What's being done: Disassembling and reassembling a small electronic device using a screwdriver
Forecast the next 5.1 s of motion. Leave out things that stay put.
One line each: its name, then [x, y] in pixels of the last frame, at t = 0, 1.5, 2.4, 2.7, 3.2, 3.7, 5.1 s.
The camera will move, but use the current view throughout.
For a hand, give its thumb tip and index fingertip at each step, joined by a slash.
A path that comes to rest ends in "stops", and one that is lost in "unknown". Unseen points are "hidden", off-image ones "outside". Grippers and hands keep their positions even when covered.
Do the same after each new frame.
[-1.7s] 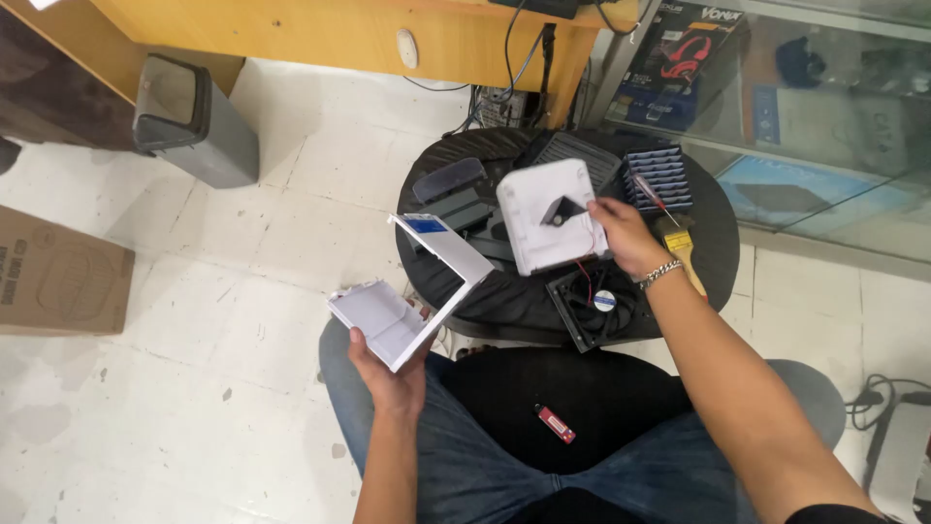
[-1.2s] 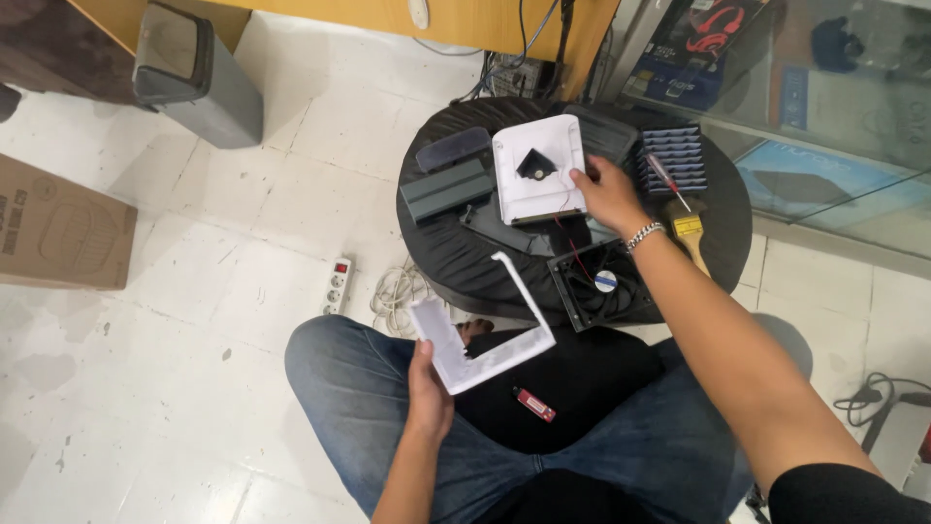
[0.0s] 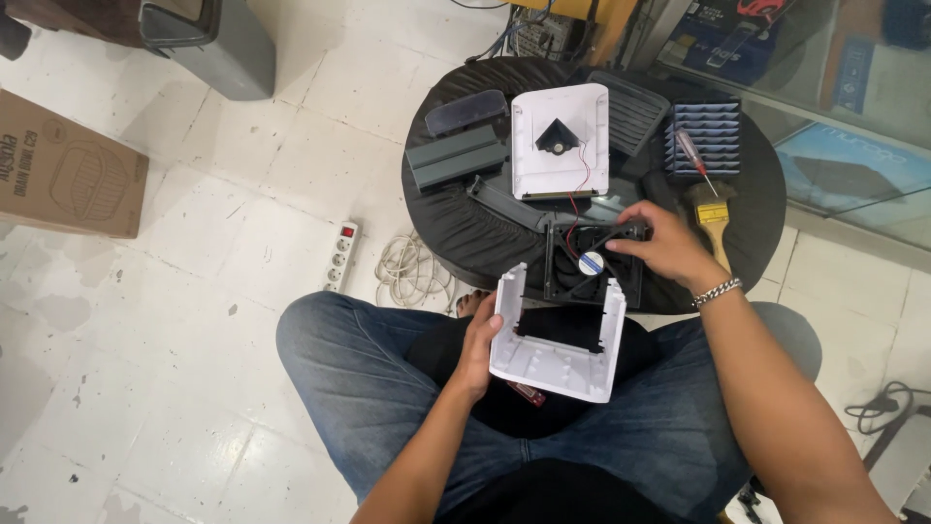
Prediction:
white U-shaped plastic casing: [557, 352] [574, 353] [562, 331] [569, 330] [567, 327] [568, 319] [572, 307]
black square fan: [588, 262] [577, 283] [570, 269] [574, 274] [560, 261] stops
left hand: [494, 315]/[502, 288] [512, 320]/[495, 265] [516, 285]/[507, 240] [525, 293]/[506, 243] [517, 294]/[499, 244] [509, 287]/[493, 247] [519, 284]/[497, 233]
right hand: [612, 251]/[620, 222] [603, 279]/[604, 230] [591, 269]/[589, 220] [593, 265]/[595, 227] [629, 267]/[608, 228] [631, 302]/[617, 274] [633, 284]/[628, 260]

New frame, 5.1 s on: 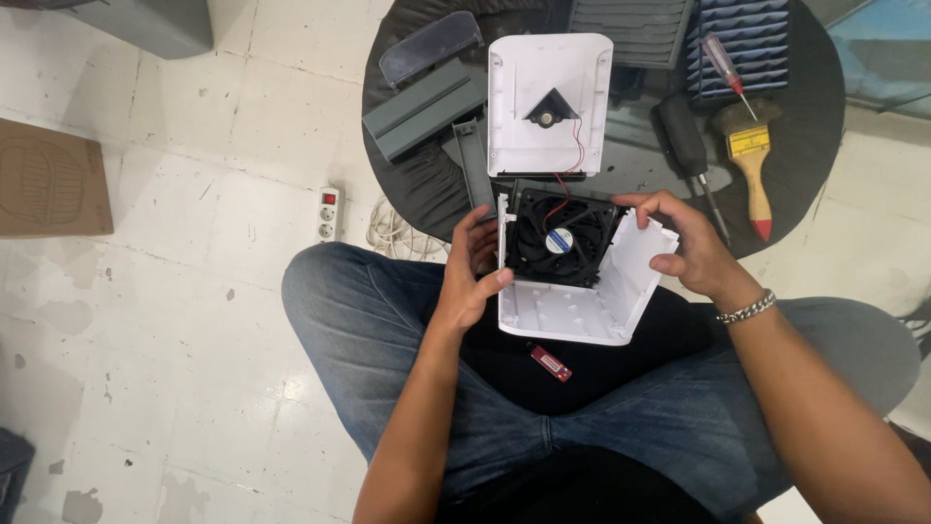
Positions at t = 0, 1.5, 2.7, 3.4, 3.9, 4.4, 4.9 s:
white U-shaped plastic casing: [579, 295] [579, 295] [581, 291] [580, 289] [594, 291] [596, 281] [600, 280]
black square fan: [559, 240] [564, 242] [566, 241] [563, 240] [573, 241] stops
left hand: [514, 277]/[484, 209] [518, 282]/[487, 209] [519, 280]/[498, 212] [522, 267]/[507, 213] [537, 275]/[507, 218] [537, 258]/[513, 212] [543, 261]/[517, 220]
right hand: [652, 267]/[644, 228] [650, 270]/[630, 217] [659, 253]/[649, 193] [659, 236]/[645, 184] [669, 231]/[638, 183] [669, 198]/[632, 178] [705, 172]/[722, 162]

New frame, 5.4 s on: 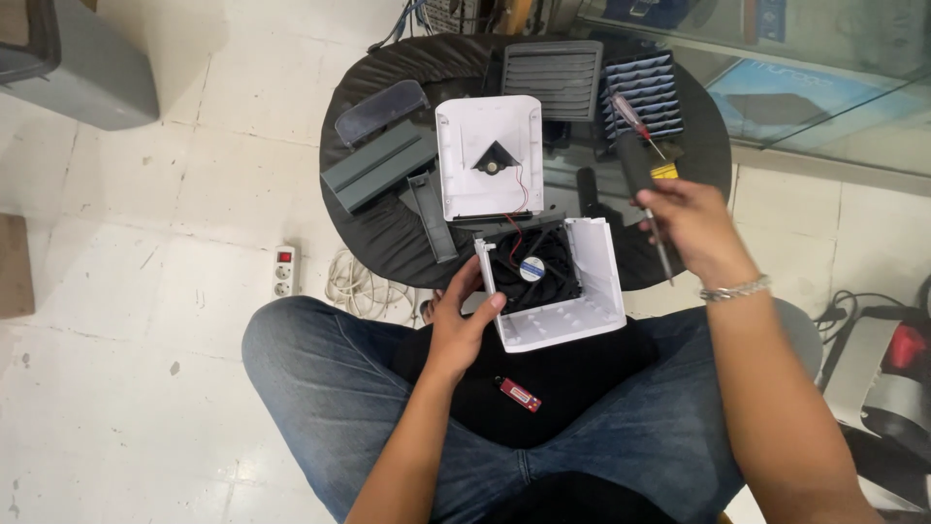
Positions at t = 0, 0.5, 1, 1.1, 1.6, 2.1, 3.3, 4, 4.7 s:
white U-shaped plastic casing: [559, 307] [560, 305] [561, 301] [561, 299] [556, 298] [552, 297] [557, 294] [554, 289] [559, 284]
black-handled screwdriver: [643, 189] [673, 230] [657, 226] [646, 224] [606, 220] [601, 216] [602, 205] [597, 204] [596, 173]
left hand: [505, 294]/[476, 255] [501, 297]/[477, 257] [502, 287]/[479, 256] [504, 286]/[478, 256] [508, 279]/[476, 254] [506, 277]/[476, 255] [505, 267]/[475, 254] [506, 266]/[476, 253] [508, 256]/[480, 250]
right hand: [641, 194]/[651, 185] [626, 247]/[676, 194] [634, 232]/[686, 203] [621, 232]/[684, 196] [580, 219]/[628, 192] [578, 213]/[619, 188] [602, 202]/[617, 171] [593, 201]/[610, 172] [574, 173]/[593, 138]

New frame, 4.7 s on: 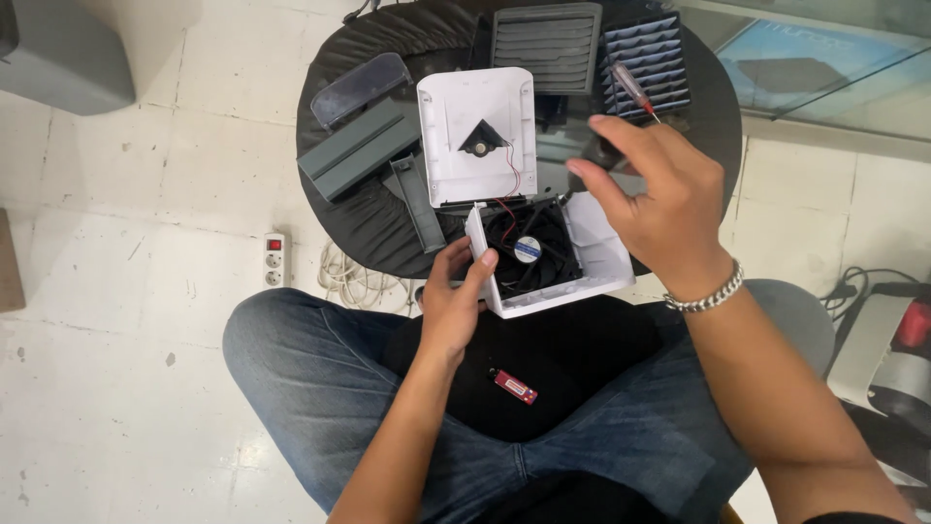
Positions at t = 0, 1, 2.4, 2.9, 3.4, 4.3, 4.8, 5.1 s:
black-handled screwdriver: [596, 159] [601, 157] [611, 130] [614, 125] [609, 132] [627, 130] [522, 175] [520, 185]
left hand: [501, 248]/[473, 240] [493, 242]/[470, 238] [481, 240]/[478, 236] [483, 245]/[476, 236] [483, 250]/[473, 235] [489, 260]/[465, 227] [489, 243]/[477, 213] [488, 234]/[485, 200]
right hand: [572, 158]/[593, 118] [597, 155]/[594, 127] [597, 136]/[618, 108] [618, 133]/[608, 93] [604, 141]/[600, 106] [621, 147]/[664, 84] [511, 197]/[515, 149] [511, 203]/[512, 161]

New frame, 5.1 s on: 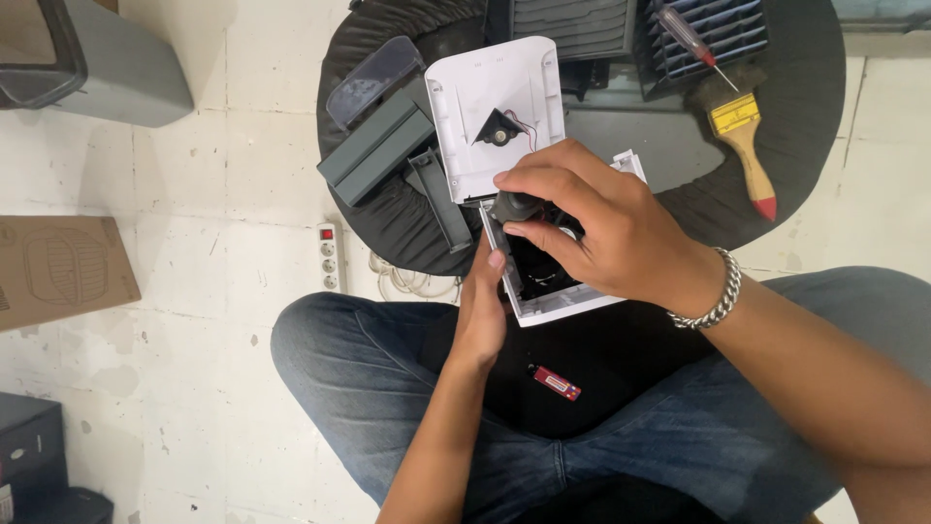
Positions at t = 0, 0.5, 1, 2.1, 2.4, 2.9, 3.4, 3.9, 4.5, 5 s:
white U-shaped plastic casing: [560, 288] [552, 290] [554, 295] [564, 280] [563, 286] [564, 284] [565, 286] [562, 283] [559, 268] [566, 266]
black square fan: [538, 265] [537, 266] [535, 273] [550, 252] [548, 250] [558, 239] [553, 246] [548, 245] [538, 262] [550, 245]
black-handled screwdriver: [516, 205] [503, 223] [489, 237] [499, 224] [495, 224] [497, 222] [491, 230] [476, 233] [447, 209] [468, 189]
left hand: [497, 247]/[501, 201] [488, 252]/[490, 209] [492, 256]/[491, 217] [490, 240]/[494, 202] [489, 239]/[493, 199] [485, 242]/[501, 228] [481, 237]/[499, 224] [476, 233]/[520, 226] [457, 227]/[491, 217] [470, 220]/[494, 213]
right hand: [510, 224]/[503, 181] [503, 243]/[489, 204] [492, 246]/[464, 219] [494, 233]/[475, 204] [489, 237]/[475, 204] [491, 231]/[477, 198] [487, 236]/[468, 210] [477, 240]/[451, 215] [446, 220]/[411, 188] [467, 206]/[455, 178]

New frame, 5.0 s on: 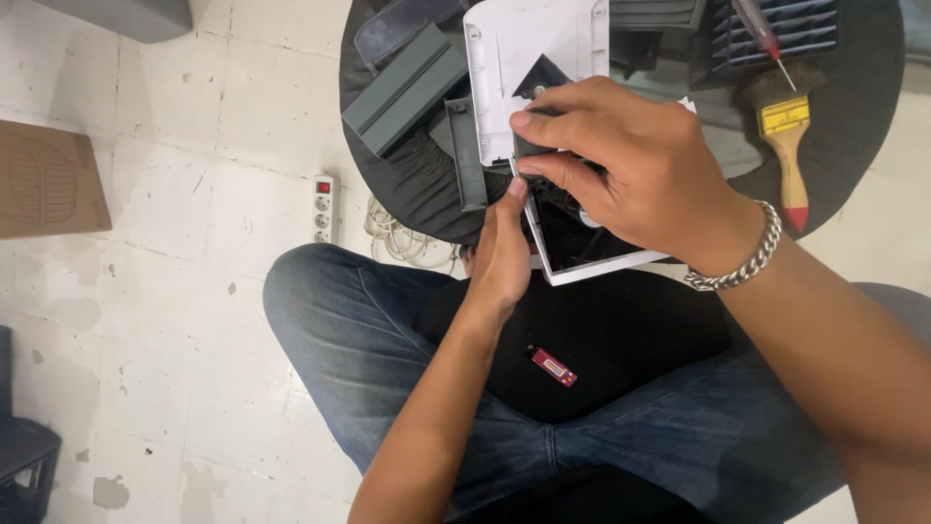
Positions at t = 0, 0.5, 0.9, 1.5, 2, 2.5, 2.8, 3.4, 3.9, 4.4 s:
white U-shaped plastic casing: [599, 247] [603, 246] [603, 245] [605, 240] [601, 238] [603, 243] [605, 247] [617, 242] [617, 253] [615, 255]
black-handled screwdriver: [532, 141] [539, 140] [539, 137] [522, 130] [516, 123] [525, 138] [529, 150] [531, 143] [541, 157] [552, 146]
left hand: [511, 183]/[527, 182] [511, 182]/[523, 184] [513, 182]/[521, 184] [505, 182]/[522, 178] [497, 178]/[519, 177] [505, 175]/[521, 168] [507, 176]/[536, 175] [506, 175]/[527, 180] [517, 184]/[510, 177] [515, 185]/[516, 164]
right hand: [525, 161]/[524, 125] [524, 158]/[533, 119] [522, 163]/[538, 124] [517, 169]/[512, 96] [514, 157]/[497, 76] [496, 168]/[495, 101] [542, 161]/[504, 110] [538, 161]/[507, 113] [543, 170]/[521, 127] [529, 167]/[524, 134]

